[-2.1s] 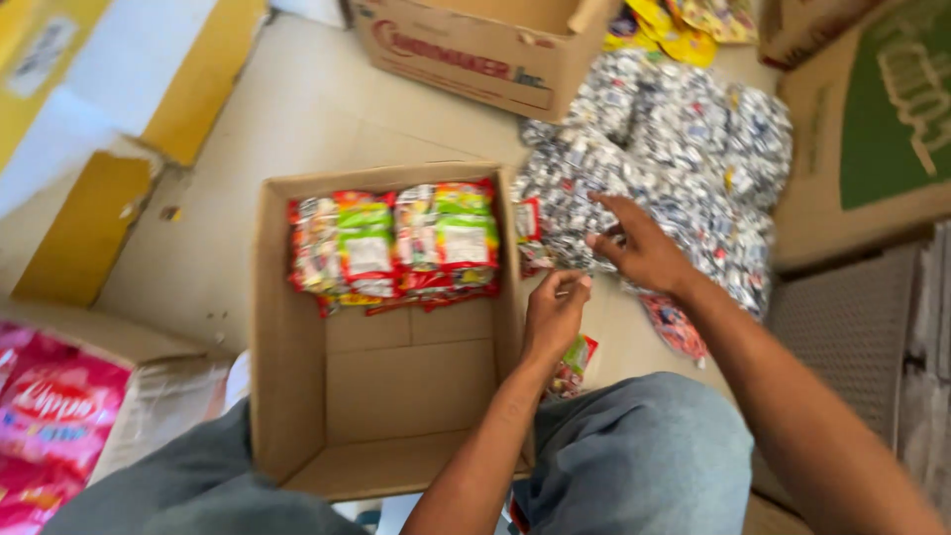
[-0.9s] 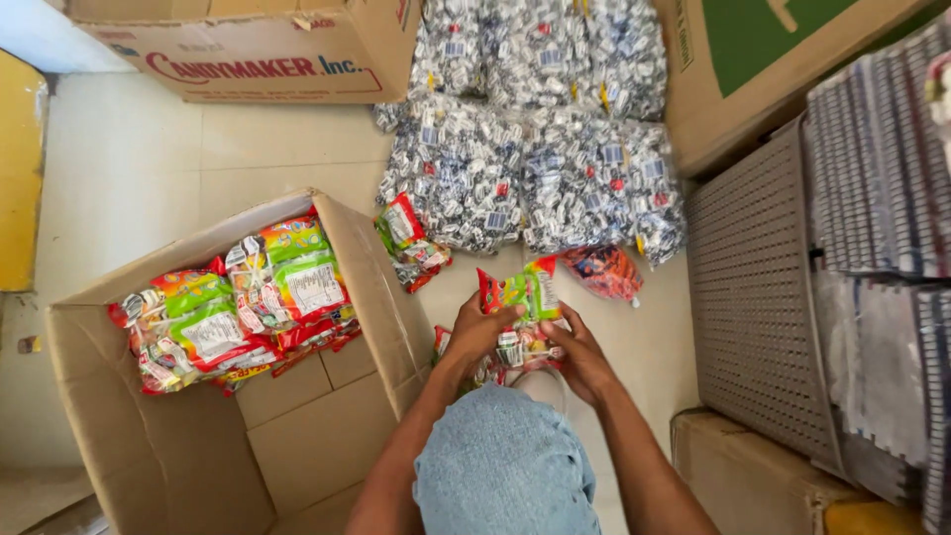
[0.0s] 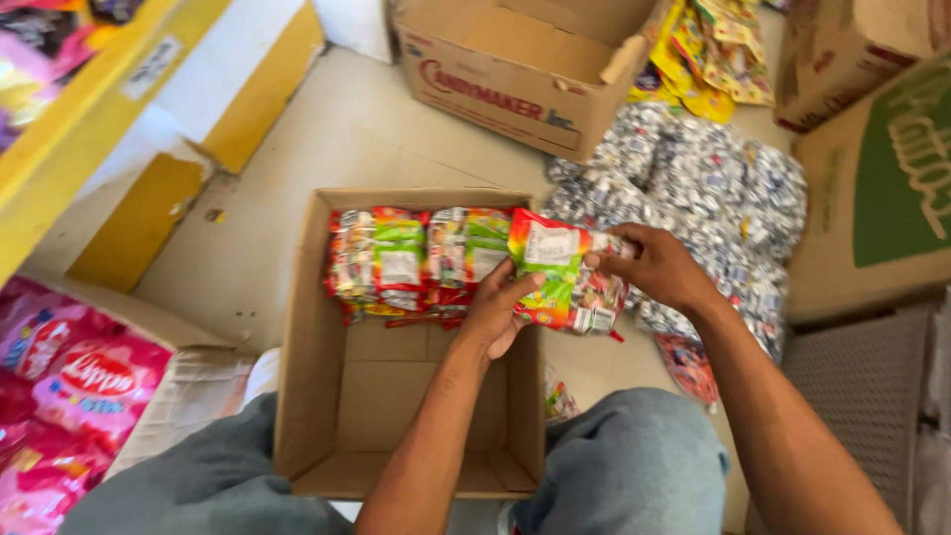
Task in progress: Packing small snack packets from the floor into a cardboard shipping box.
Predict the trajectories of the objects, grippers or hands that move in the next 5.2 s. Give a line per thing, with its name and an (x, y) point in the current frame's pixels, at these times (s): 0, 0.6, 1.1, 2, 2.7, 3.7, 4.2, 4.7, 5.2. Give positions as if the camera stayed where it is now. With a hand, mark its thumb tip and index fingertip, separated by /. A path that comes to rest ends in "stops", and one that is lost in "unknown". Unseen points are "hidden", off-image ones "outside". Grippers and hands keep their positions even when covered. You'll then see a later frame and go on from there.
red and green candy packet: (566, 273) (406, 256) (363, 255) (372, 258) (383, 250) stops
red and green candy packet: (559, 398) (559, 398) (559, 398) (559, 398) (559, 398) (661, 365) (577, 287) (467, 242) (462, 234)
left hand: (540, 278)/(541, 254) (369, 267)/(376, 255) (345, 274)/(343, 282) (362, 294)/(350, 304) (628, 322)/(621, 322) (666, 362)/(635, 330) (560, 269)/(547, 262) (461, 259)/(458, 259) (456, 278)/(452, 286)
right hand: (593, 266)/(599, 245) (436, 235)/(447, 208) (370, 243)/(364, 216) (364, 231)/(364, 217) (662, 325)/(655, 316) (672, 369)/(663, 340) (599, 265)/(591, 241) (478, 233)/(469, 205) (445, 252)/(438, 213)

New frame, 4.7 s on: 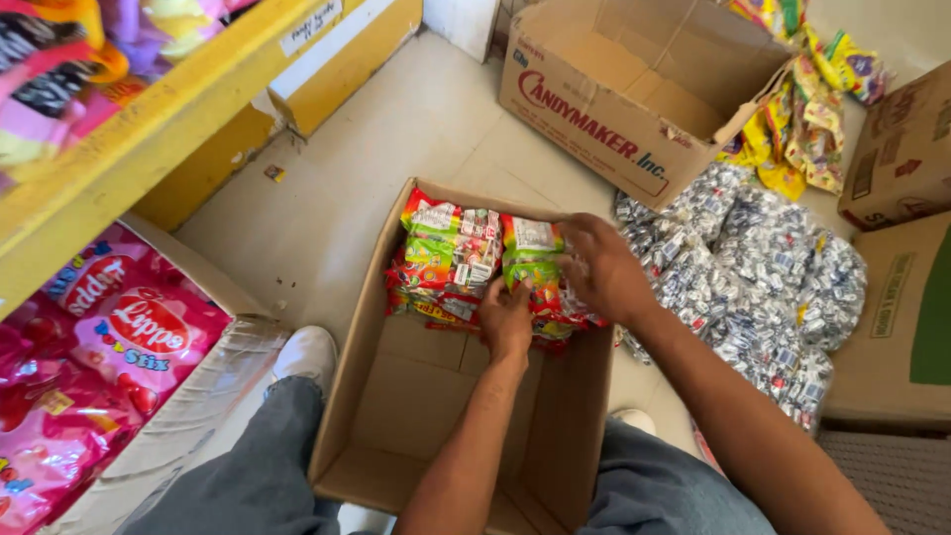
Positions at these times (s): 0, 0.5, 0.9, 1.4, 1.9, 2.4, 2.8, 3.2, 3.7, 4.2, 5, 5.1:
red and green candy packet: (628, 307) (628, 307) (628, 307) (628, 307) (639, 320) (736, 391) (669, 315) (457, 231) (430, 217) (456, 223) (431, 236) (431, 236)
left hand: (528, 281)/(521, 278) (516, 298)/(507, 304) (514, 302)/(519, 312) (692, 343)/(681, 346) (649, 339)/(630, 328) (713, 358)/(688, 365) (644, 283)/(624, 297) (425, 250)/(398, 244) (408, 235)/(377, 240) (438, 249)/(391, 258) (726, 416)/(714, 403) (720, 436)/(703, 423)
right hand: (566, 263)/(563, 230) (520, 273)/(521, 229) (570, 255)/(558, 234) (636, 355)/(632, 348) (623, 348)/(622, 338) (751, 391)/(743, 384) (702, 297)/(695, 308) (508, 208)/(517, 202) (413, 236)/(407, 192) (484, 198)/(478, 167) (756, 444)/(760, 454) (746, 442)/(746, 447)

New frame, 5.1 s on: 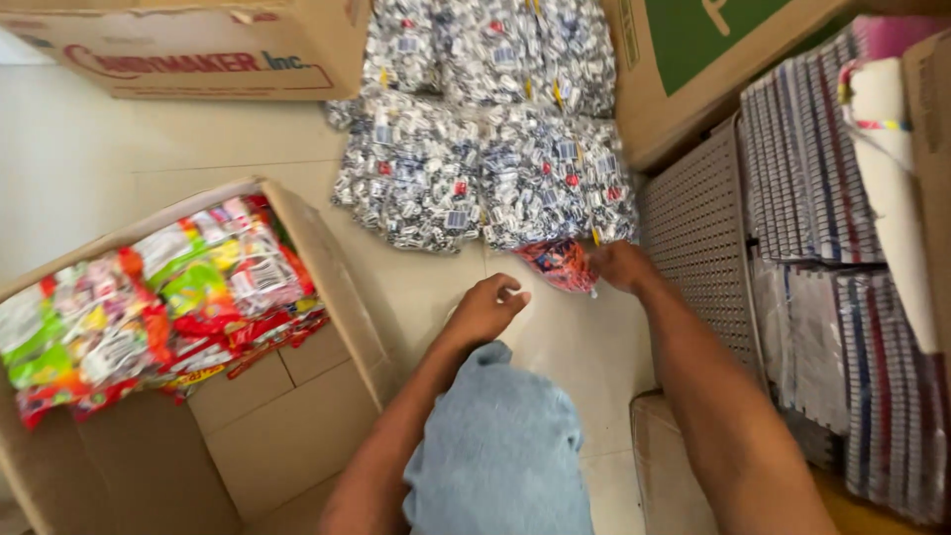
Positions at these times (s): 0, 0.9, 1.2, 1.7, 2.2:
orange candy packet: (557, 265) (463, 272) (245, 276) (146, 312) (156, 286)
left hand: (526, 296)/(516, 288) (455, 273)/(448, 252) (242, 282)/(250, 253) (171, 291)/(201, 280) (169, 329)/(197, 289)
right hand: (587, 260)/(594, 262) (469, 288)/(476, 267) (298, 254)/(298, 217) (133, 277)/(108, 245) (121, 312)/(92, 272)

